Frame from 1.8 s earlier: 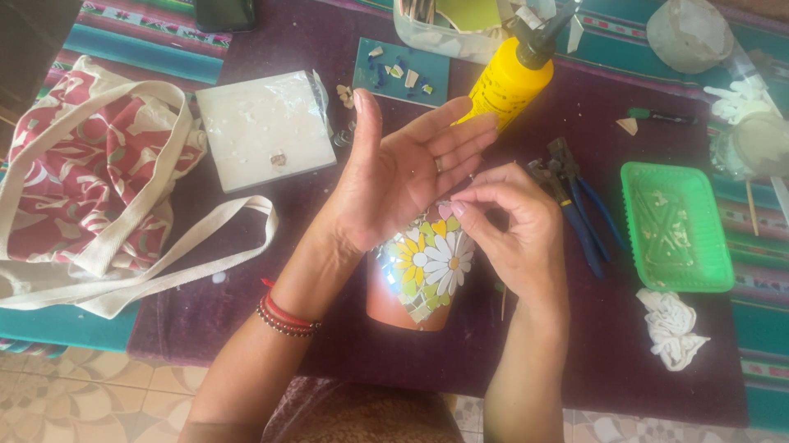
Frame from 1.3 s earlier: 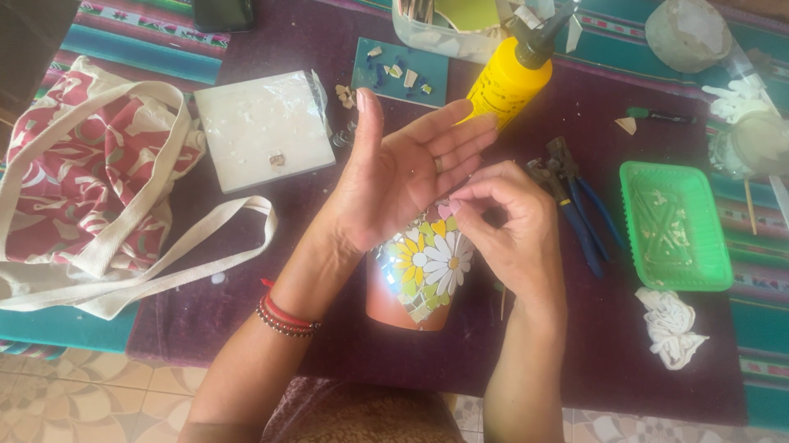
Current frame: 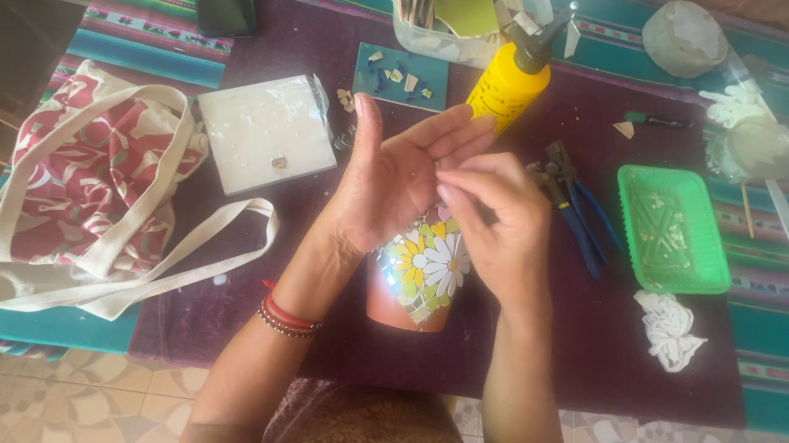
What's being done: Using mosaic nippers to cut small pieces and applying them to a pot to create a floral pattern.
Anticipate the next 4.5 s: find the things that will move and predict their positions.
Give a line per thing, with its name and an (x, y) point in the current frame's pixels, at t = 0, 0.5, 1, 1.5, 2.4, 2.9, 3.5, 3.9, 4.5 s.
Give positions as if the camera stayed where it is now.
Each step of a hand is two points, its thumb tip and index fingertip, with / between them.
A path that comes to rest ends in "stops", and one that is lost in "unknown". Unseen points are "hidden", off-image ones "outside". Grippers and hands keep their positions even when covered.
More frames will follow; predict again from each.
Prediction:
tiny mosaic tile fragment: (411, 175) hidden hidden hidden (446, 182) (436, 189) (439, 198) (438, 199) hidden
left hand: (359, 101)/(474, 110) (361, 102)/(473, 106) (359, 104)/(467, 95) (377, 103)/(467, 93) (443, 191)/(448, 183) (432, 198)/(434, 192) (433, 202)/(444, 198) (430, 206)/(445, 204) (427, 210)/(440, 208)
right hand: (444, 184)/(440, 174) (415, 183)/(413, 171) (459, 178)/(455, 177) (449, 193)/(445, 190) (454, 183)/(447, 188) (453, 185)/(444, 187) (451, 187)/(442, 189) (449, 190)/(442, 190) (448, 197)/(450, 190)

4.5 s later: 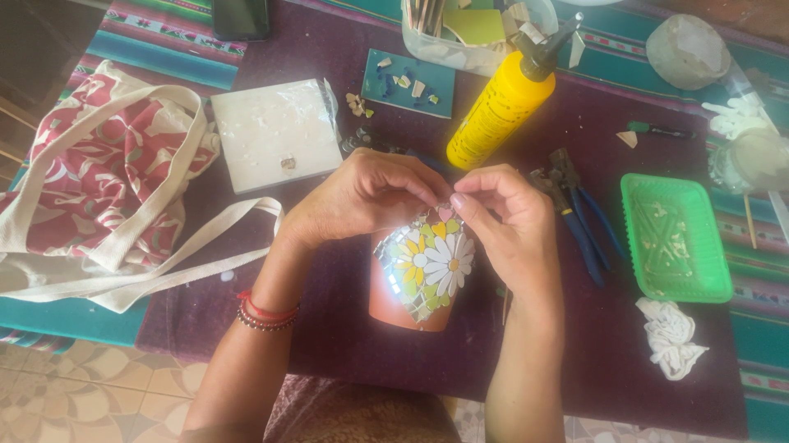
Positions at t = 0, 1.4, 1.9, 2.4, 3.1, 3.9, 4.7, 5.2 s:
left hand: (433, 211)/(446, 209) (436, 204)/(450, 204) (431, 200)/(451, 201) (427, 198)/(448, 201) stops
right hand: (453, 199)/(456, 192) (461, 201)/(464, 188) (456, 214)/(460, 195) (461, 218)/(469, 196) (455, 221)/(463, 199) (462, 220)/(468, 200) stops

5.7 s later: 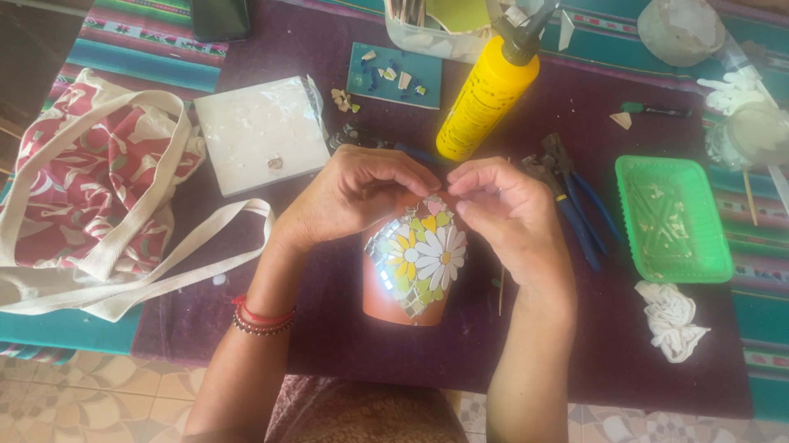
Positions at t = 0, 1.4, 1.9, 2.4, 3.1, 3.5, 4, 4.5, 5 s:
right hand: (453, 208)/(455, 191) (446, 212)/(451, 192) (445, 212)/(454, 193) (444, 212)/(452, 192) (444, 212)/(453, 193) (445, 212)/(453, 194) (457, 206)/(452, 197) (470, 219)/(456, 213) (470, 219)/(454, 215)

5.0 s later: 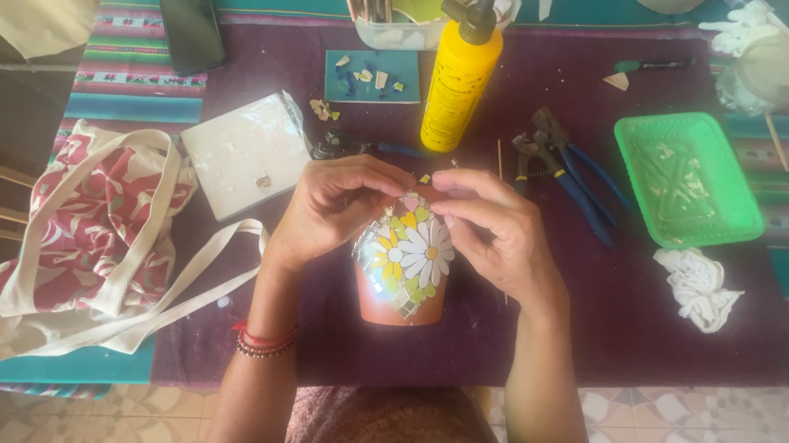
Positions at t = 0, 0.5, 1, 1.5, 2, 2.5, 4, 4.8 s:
right hand: (447, 212)/(430, 210) (448, 212)/(430, 208) (441, 216)/(425, 213) (438, 214)/(423, 213) (440, 212)/(424, 212) (440, 211)/(422, 211) (443, 207)/(426, 207) (463, 198)/(450, 162)

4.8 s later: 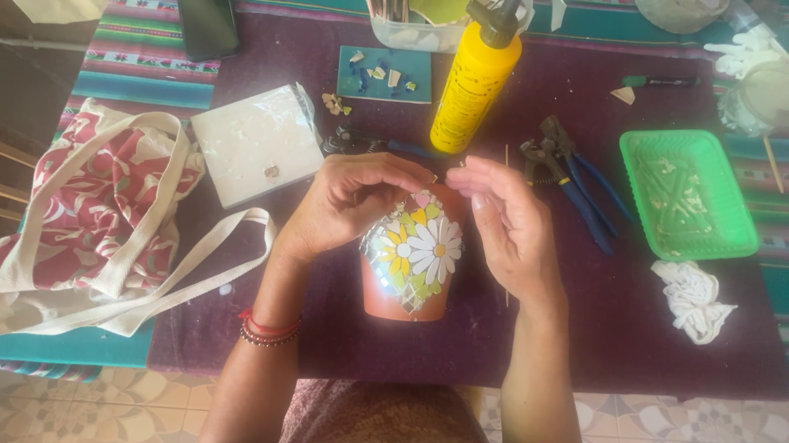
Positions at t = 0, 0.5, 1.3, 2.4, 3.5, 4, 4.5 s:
terracotta pot with flower mosaic: (411, 252) (411, 252) (409, 253) (403, 252) (384, 267) (395, 255) (424, 228)
left hand: (392, 189)/(427, 191) (401, 190)/(432, 180) (416, 265)/(441, 165) (386, 333)/(428, 183) (324, 320)/(442, 236) (322, 277)/(391, 208) (353, 240)/(373, 149)
right hand: (478, 197)/(467, 161) (462, 205)/(461, 165) (413, 335)/(463, 184) (401, 325)/(444, 186) (439, 238)/(415, 235) (464, 232)/(443, 220) (489, 241)/(472, 219)

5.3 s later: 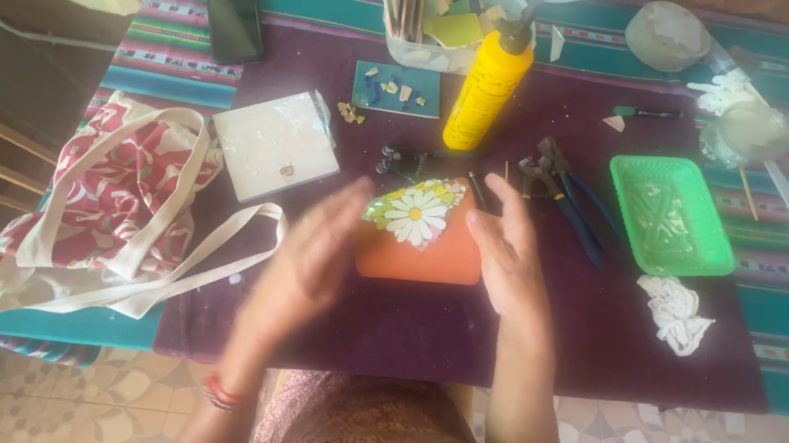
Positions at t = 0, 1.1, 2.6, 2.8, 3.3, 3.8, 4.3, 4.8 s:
terracotta pot with flower mosaic: (419, 234) (409, 236) (402, 244) (402, 244) (410, 252) (420, 238) (411, 241) (405, 233)
yellow glue bottle: (489, 81) (489, 81) (497, 38) (504, 92) (540, 123) (588, 182) (555, 211) (559, 198)
left hand: (333, 248)/(367, 206) (406, 279)/(417, 243) (521, 80)/outside (535, 150)/(477, 16) (411, 221)/(437, 169) (376, 220)/(416, 180) (419, 229)/(434, 203) (427, 273)/(428, 206)
right hand: (471, 214)/(487, 177) (450, 225)/(432, 195) (497, 136)/(492, 111) (582, 178)/(533, 139) (519, 172)/(503, 119) (608, 232)/(572, 137) (529, 273)/(540, 174) (483, 266)/(542, 176)

